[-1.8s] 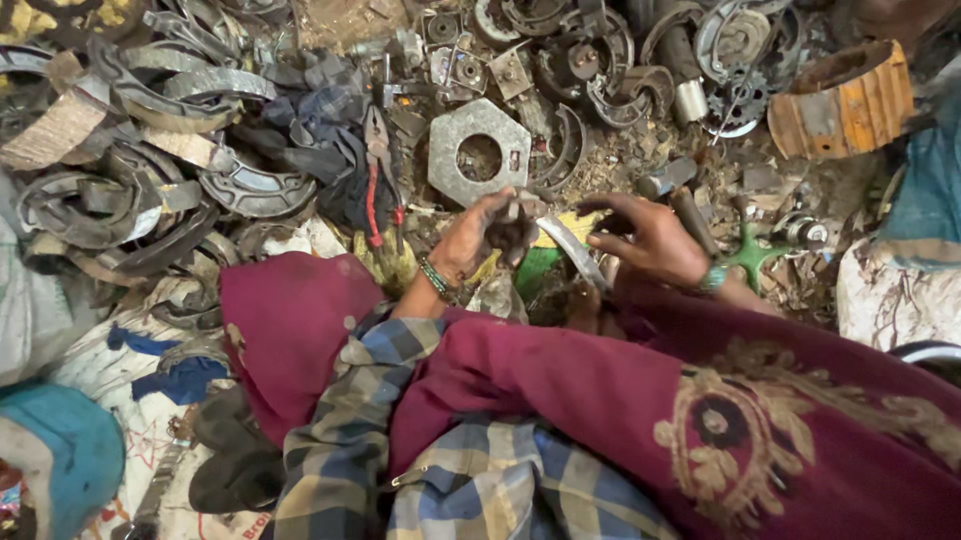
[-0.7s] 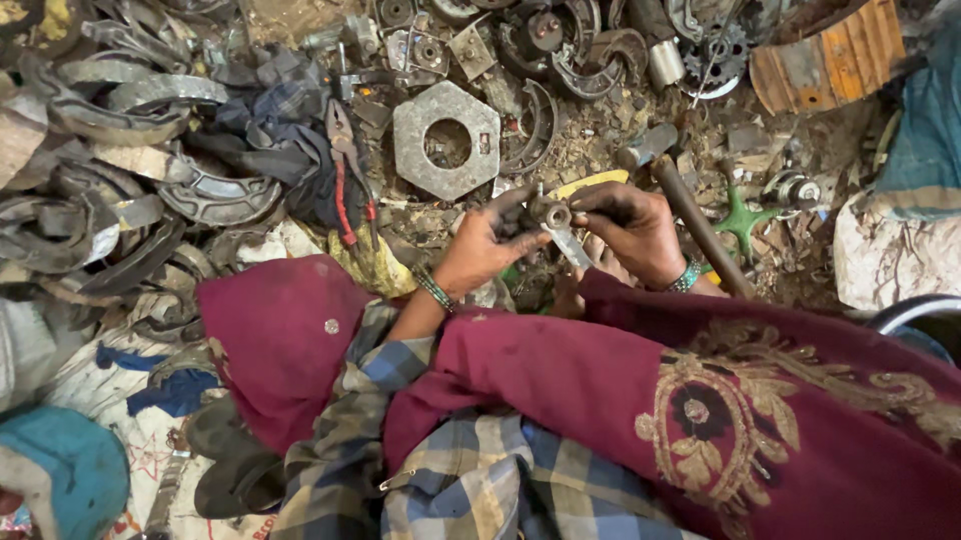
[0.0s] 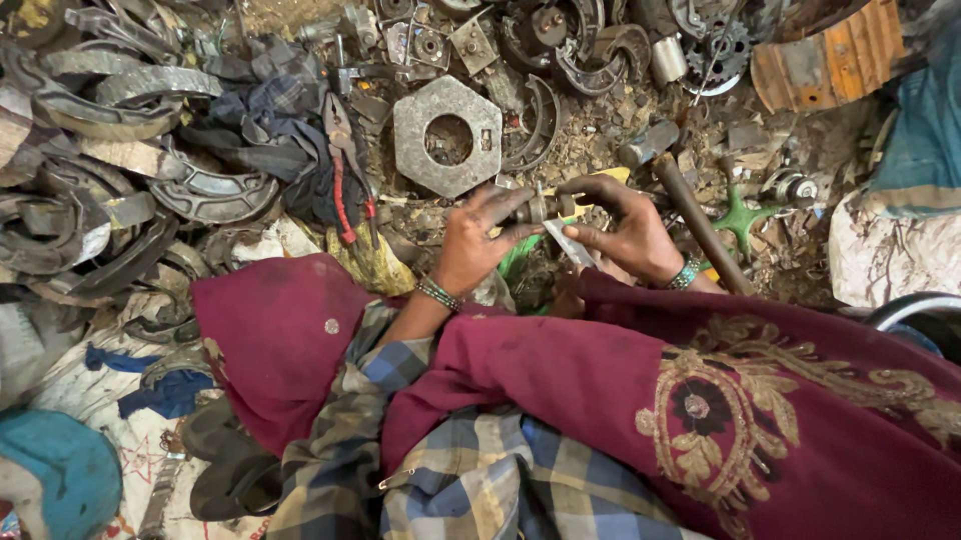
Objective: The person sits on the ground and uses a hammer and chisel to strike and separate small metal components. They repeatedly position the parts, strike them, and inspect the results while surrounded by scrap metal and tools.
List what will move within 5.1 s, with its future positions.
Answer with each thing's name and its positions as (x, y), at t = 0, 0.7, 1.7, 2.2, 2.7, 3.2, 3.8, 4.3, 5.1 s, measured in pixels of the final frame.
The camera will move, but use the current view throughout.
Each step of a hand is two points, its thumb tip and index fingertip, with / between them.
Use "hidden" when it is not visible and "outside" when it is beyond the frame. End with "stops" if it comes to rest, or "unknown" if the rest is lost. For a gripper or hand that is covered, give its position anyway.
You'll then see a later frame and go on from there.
small rusty metal component: (550, 208) (547, 221) (450, 172) (462, 171) (481, 162) (482, 153) (480, 151) (486, 151) (470, 165)
long curved metal blade tool: (575, 249) (575, 249) (561, 230) (565, 230) (568, 191) (506, 155) (515, 104) (549, 92) (731, 101)
left hand: (538, 233)/(530, 191) (537, 223)/(524, 204) (460, 170)/(442, 172) (468, 181)/(453, 158) (492, 165)/(478, 151) (486, 157)/(475, 156) (476, 160)/(472, 159) (494, 157)/(475, 157) (476, 173)/(459, 161)
right hand: (569, 236)/(567, 192) (570, 233)/(565, 199) (602, 272)/(603, 252) (609, 291)/(617, 257) (622, 235)/(633, 212) (556, 179)/(569, 170) (572, 171)/(588, 153) (595, 172)/(613, 151) (739, 149)/(762, 134)

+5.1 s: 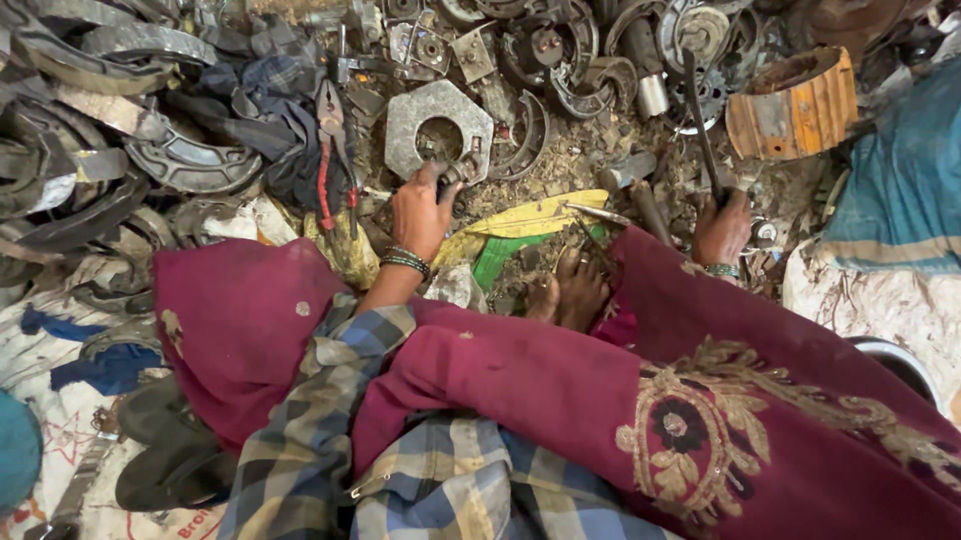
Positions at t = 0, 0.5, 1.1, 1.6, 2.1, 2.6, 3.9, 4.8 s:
long curved metal blade tool: (704, 143) (687, 151) (675, 186) stops
blue-headed hammer with wooden handle: (643, 198) (643, 198) (536, 178) (612, 165) (647, 133) (615, 105) (660, 105) (586, 159)
left hand: (460, 182)/(444, 169) (470, 182)/(455, 171) (472, 177)/(460, 171) stops
right hand: (708, 191)/(730, 179) (642, 244)/(663, 225) (549, 220)/(562, 210) (584, 209)/(602, 164) (615, 193)/(617, 165) (611, 168)/(610, 167) (640, 175)/(638, 152) (576, 199)/(582, 189)

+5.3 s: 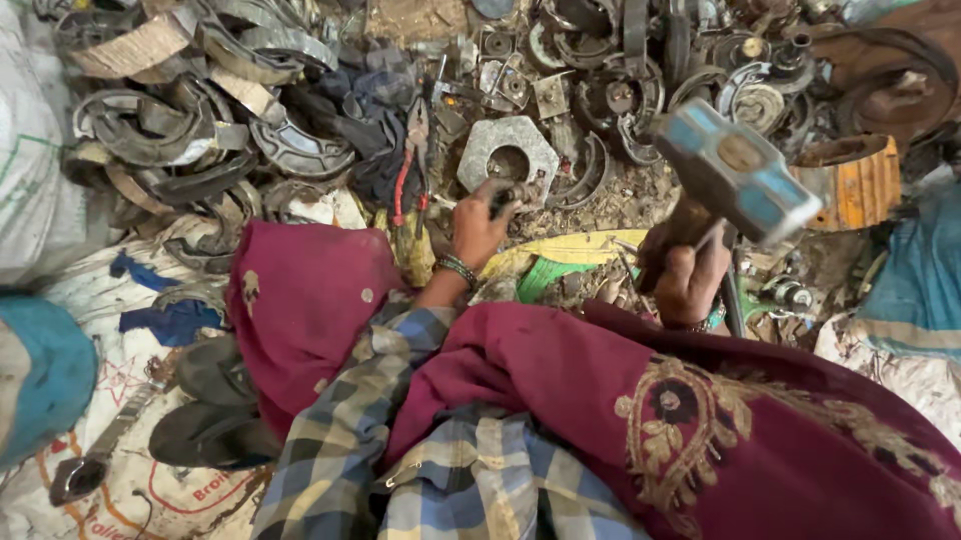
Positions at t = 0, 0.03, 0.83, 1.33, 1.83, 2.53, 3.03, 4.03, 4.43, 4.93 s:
small rusty metal component: (515, 195) (513, 195) (518, 193) (525, 195) (525, 192) (519, 188) (544, 165) (522, 190) (564, 244) (599, 286)
blue-headed hammer with wooden handle: (718, 195) (719, 202) (598, 195) (576, 202) (735, 216) (877, 219) (609, 172) (626, 276) (623, 259) (623, 259)
left hand: (517, 203)/(511, 184) (516, 203)/(510, 184) (507, 206)/(504, 195) (510, 199)/(509, 194) (509, 204)/(513, 195) (507, 204)/(510, 181) (485, 172)/(478, 147) (537, 209)/(524, 181) (561, 242)/(572, 240) (579, 296)/(598, 270)
right hand: (685, 249)/(673, 219) (681, 251)/(668, 222) (607, 252)/(614, 236) (602, 233)/(602, 246) (660, 223)/(642, 220) (808, 242)/(792, 196) (616, 217)/(618, 222) (641, 319)/(631, 334) (652, 292)/(662, 257) (612, 304)/(611, 281)

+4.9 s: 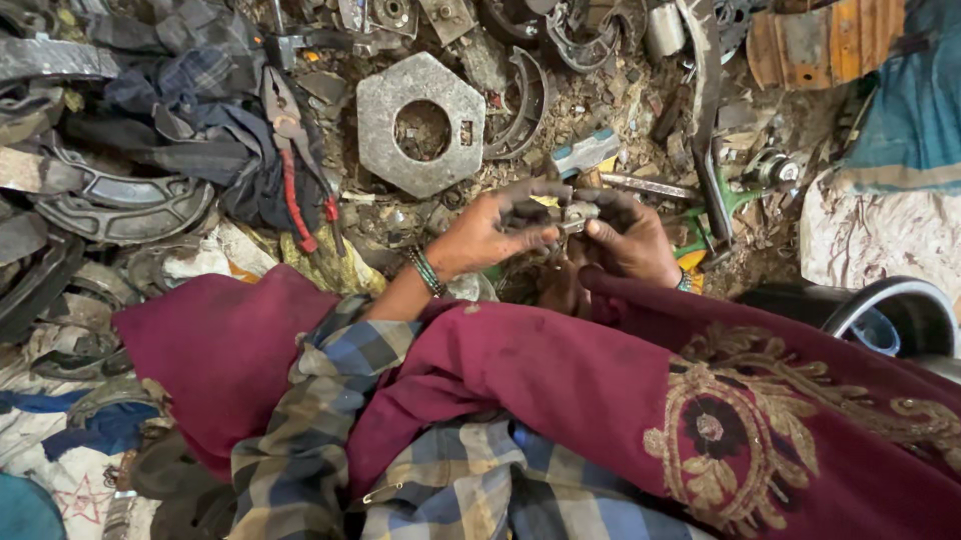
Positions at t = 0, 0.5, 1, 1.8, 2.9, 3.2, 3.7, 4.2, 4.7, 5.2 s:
small rusty metal component: (571, 218) (565, 227) (563, 225) (553, 206) (470, 126) stops
blue-headed hammer with wooden handle: (589, 172) (589, 172) (589, 172) (589, 172) (589, 172) (598, 168) (655, 125) (679, 99) (671, 90) (620, 92)
left hand: (552, 237)/(565, 197) (552, 249)/(569, 218) (558, 245)/(558, 205) (563, 225)/(555, 168) (472, 144)/(449, 115) (463, 146)/(450, 138) (452, 147)/(452, 137) stops
right hand: (588, 226)/(581, 198) (584, 238)/(583, 214) (594, 228)/(583, 222) (580, 230)/(569, 224) (597, 224)/(635, 191) (607, 228)/(585, 229) (599, 189)/(633, 144) (611, 169)/(645, 133) (617, 169)/(647, 143) (597, 173)/(625, 137)

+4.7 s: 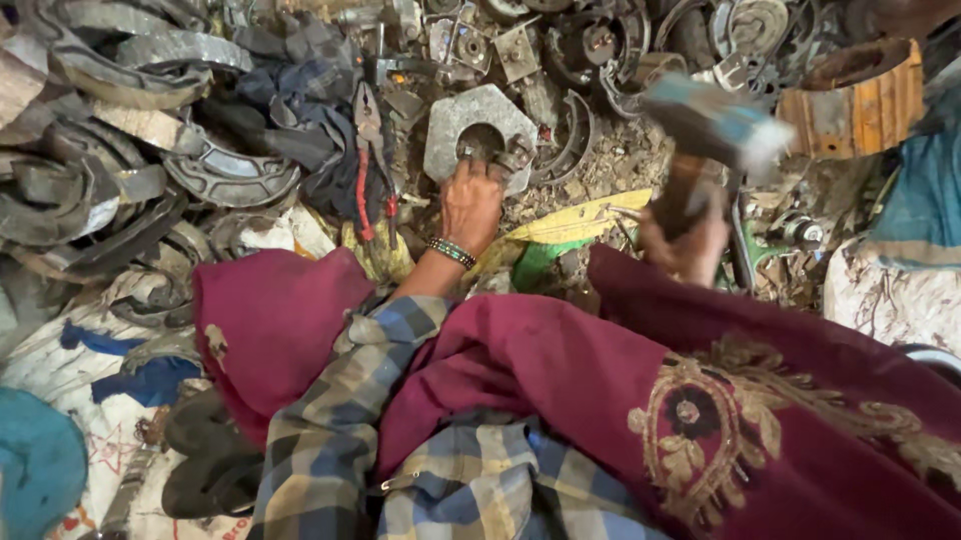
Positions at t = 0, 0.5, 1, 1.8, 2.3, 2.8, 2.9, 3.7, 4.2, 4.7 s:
small rusty metal component: (510, 156) (512, 156) (512, 156) (505, 155) (507, 158) (503, 155) (500, 155) (494, 174) (495, 169) (508, 169)
blue-headed hammer with wooden handle: (703, 150) (655, 150) (601, 182) (721, 167) (615, 183) (575, 191) (588, 204) (580, 241) (586, 239) (591, 237)
left hand: (495, 184)/(493, 174) (495, 182)/(493, 173) (494, 187)/(493, 177) (483, 183)/(483, 175) (484, 181)/(485, 170) (485, 177)/(484, 169) (486, 183)/(479, 172) (492, 160)/(463, 169) (495, 158)/(476, 137) (529, 197)/(490, 127)
right hand: (647, 215)/(677, 194) (627, 220)/(656, 191) (599, 240)/(623, 200) (658, 215)/(696, 184) (609, 235)/(625, 202) (587, 242)/(602, 207) (591, 260)/(610, 225) (586, 293)/(601, 256) (590, 291)/(608, 250) (593, 290)/(613, 251)

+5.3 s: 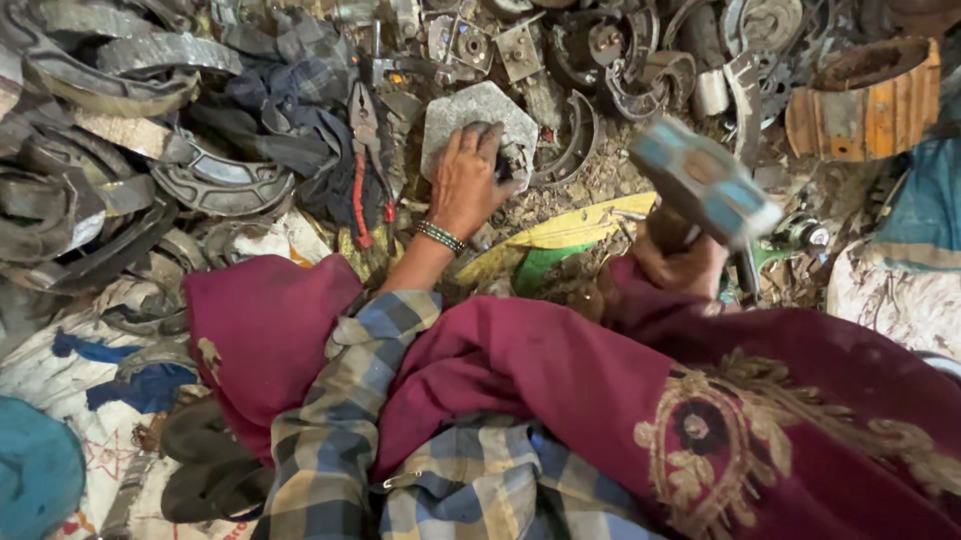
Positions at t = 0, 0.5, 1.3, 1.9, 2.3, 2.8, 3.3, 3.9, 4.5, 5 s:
blue-headed hammer with wooden handle: (694, 198) (642, 166) (750, 211) (769, 230) (678, 165) (645, 144) (591, 164) (584, 170) (600, 160) (583, 185)
right hand: (637, 235)/(658, 215) (616, 224)/(647, 187) (648, 227)/(690, 189) (645, 230)/(682, 188) (633, 217)/(664, 188) (622, 211)/(651, 178) (591, 218)/(614, 179) (583, 221)/(606, 188) (594, 214)/(621, 178) (594, 226)/(617, 185)

